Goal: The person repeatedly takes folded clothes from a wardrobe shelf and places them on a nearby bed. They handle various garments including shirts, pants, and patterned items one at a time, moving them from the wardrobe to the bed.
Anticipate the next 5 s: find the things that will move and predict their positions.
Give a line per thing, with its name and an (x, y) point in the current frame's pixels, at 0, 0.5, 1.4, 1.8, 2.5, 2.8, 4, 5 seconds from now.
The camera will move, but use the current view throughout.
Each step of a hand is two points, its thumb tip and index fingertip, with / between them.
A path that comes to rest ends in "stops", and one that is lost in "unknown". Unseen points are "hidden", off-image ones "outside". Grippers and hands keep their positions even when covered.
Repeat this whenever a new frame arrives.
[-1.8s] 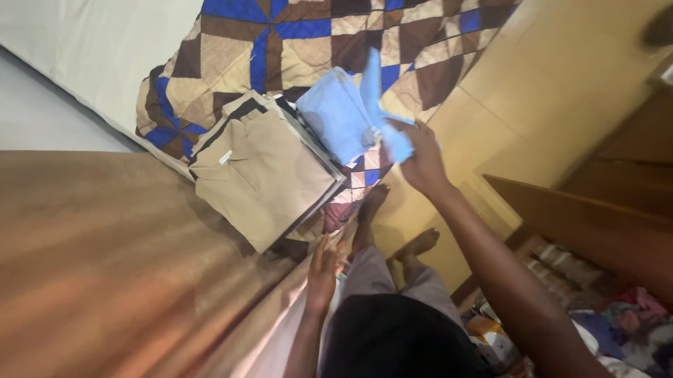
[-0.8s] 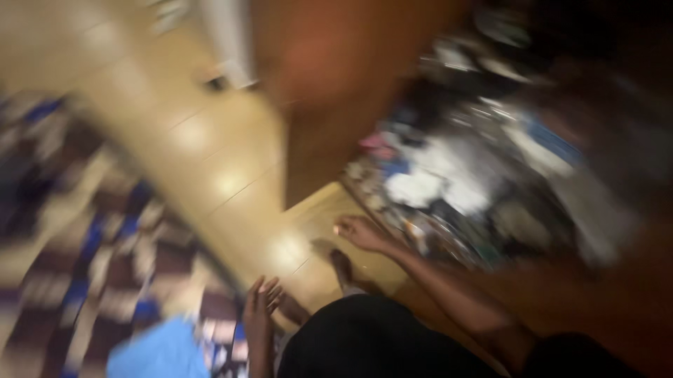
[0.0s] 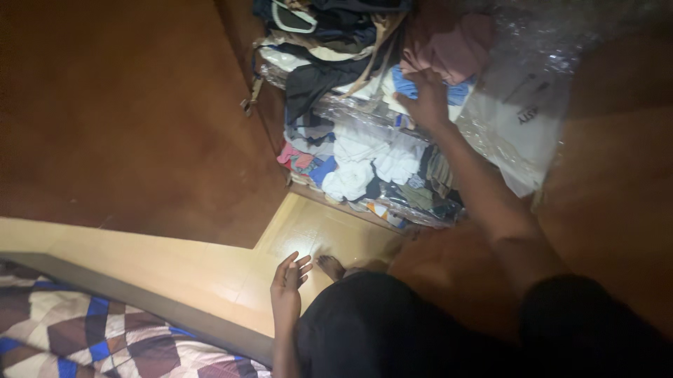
light blue folded cloth: (433, 89) (465, 54) (227, 360) outside outside stops
dusty pink garment: (447, 44) (447, 44) (447, 44) (447, 44) (447, 44) (447, 44) (440, 39) (553, 90)
left hand: (292, 264)/(296, 252) (271, 279)/(276, 266) outside outside outside outside (266, 260)/(269, 252) (292, 232)/(297, 226)
right hand: (399, 98)/(407, 77) (483, 33)/(486, 25) outside/(189, 374) outside outside (263, 326)/(261, 314) (434, 38)/(470, 18) (614, 71)/(614, 65)

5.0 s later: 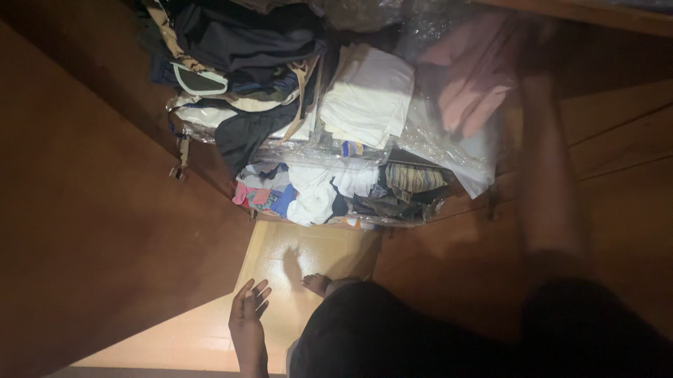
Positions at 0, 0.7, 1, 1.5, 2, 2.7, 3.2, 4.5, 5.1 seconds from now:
dusty pink garment: (478, 73) (438, 189) stops
white folded cloth: (368, 94) (368, 94) (370, 93) (419, 72) (364, 182) outside outside outside hidden
left hand: (248, 294)/(254, 282) (245, 327)/(249, 312) (233, 351)/(237, 336) (237, 373)/(241, 354) (314, 371)/(319, 343) outside outside outside outside/(260, 375)
right hand: (529, 45)/(527, 38) (327, 140)/(338, 105) (327, 115)/(340, 96) (464, 64)/(448, 57) (408, 286)/(366, 225) outside outside outside (340, 270)/(341, 258)

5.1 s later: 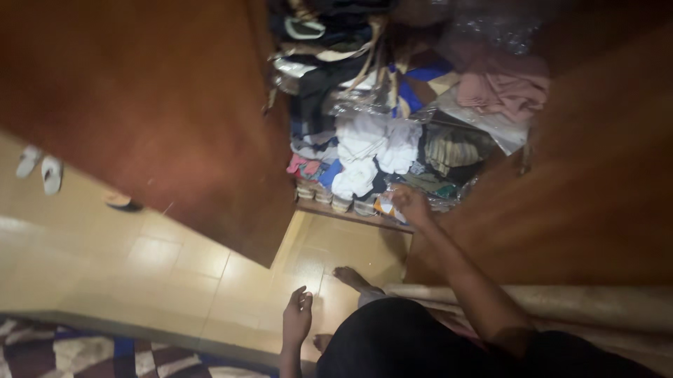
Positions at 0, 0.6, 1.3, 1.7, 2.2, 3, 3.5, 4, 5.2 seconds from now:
brown, beige and blue patchwork cloth: (423, 84) (423, 84) (425, 61) (441, 53) (277, 301) outside stops
left hand: (307, 295)/(302, 288) (332, 242)/(328, 236) (325, 229)/(323, 224) (334, 225)/(334, 218) (252, 362)/(267, 330) outside outside (271, 284)/(271, 275) (307, 236)/(305, 231)
right hand: (391, 197)/(392, 189) (399, 115)/(403, 84) (417, 95)/(414, 75) (426, 70)/(427, 68) (277, 328)/(273, 314) outside (296, 326)/(291, 322) (353, 197)/(347, 191) outside

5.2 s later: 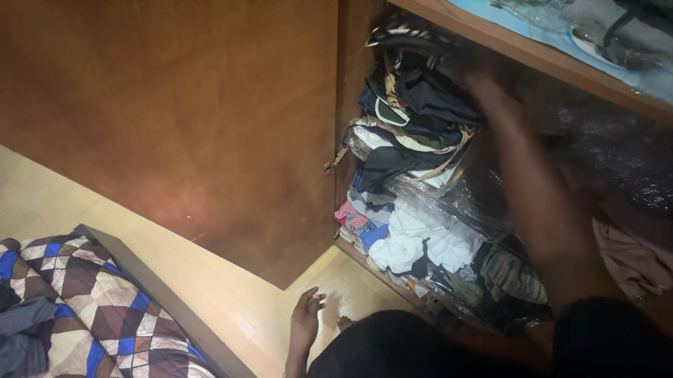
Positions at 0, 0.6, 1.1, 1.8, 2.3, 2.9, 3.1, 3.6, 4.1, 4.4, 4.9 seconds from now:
black and white patterned garment: (410, 37) (407, 102) (368, 214) outside outside outside outside outside outside stops
left hand: (315, 297)/(316, 288) (370, 170)/(387, 146) (361, 243)/(364, 214) outside outside outside outside outside outside (207, 359)/(215, 349) (271, 290)/(278, 281)
right hand: (463, 62)/(467, 41) (429, 147)/(412, 98) (500, 214)/(493, 183) outside/(217, 370) outside outside outside outside outside/(236, 377) (324, 284)/(321, 276) (365, 100)/(401, 86)

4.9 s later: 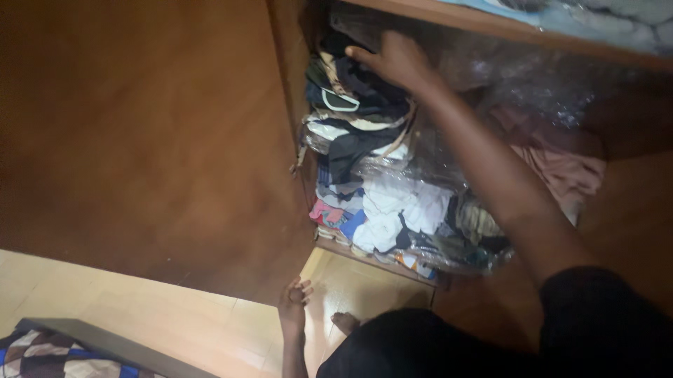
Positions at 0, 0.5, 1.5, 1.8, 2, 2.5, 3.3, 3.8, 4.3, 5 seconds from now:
light grey folded garment: hidden hidden hidden hidden (352, 59) (364, 51) (400, 88) (336, 274) outside outside
left hand: (296, 289)/(299, 280) (277, 350)/(276, 342) (280, 333)/(281, 324) (282, 324)/(283, 314) (325, 254)/(322, 243) (358, 91)/(347, 88) (334, 151)/(355, 150) (277, 354)/(294, 336) outside outside
right hand: (356, 57)/(384, 40) (377, 45)/(388, 30) (382, 45)/(387, 36) (393, 44)/(396, 38) (382, 61)/(384, 58) (409, 59)/(423, 48) (427, 106)/(415, 97) (330, 315)/(323, 311) outside outside

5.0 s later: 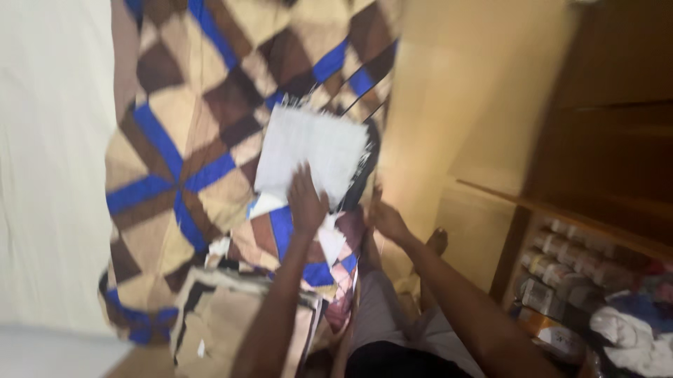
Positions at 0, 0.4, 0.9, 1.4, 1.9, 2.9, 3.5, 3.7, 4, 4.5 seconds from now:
light grey folded garment: (310, 155) (325, 153) stops
black folded garment: hidden hidden outside outside outside outside (478, 271) (367, 218) (294, 170) (317, 175)
left hand: (325, 192)/(305, 164) (430, 259)/(434, 245) (659, 286)/(660, 271) (598, 295)/(599, 283) (624, 280)/(628, 269) outside (440, 255)/(428, 232) (339, 222)/(327, 211) (276, 192)/(250, 188) (358, 209)/(339, 195)
right hand: (373, 211)/(370, 207) (503, 259)/(502, 248) outside outside outside outside (517, 285)/(509, 233) (417, 223)/(396, 183) (333, 161)/(321, 136) (409, 222)/(417, 202)

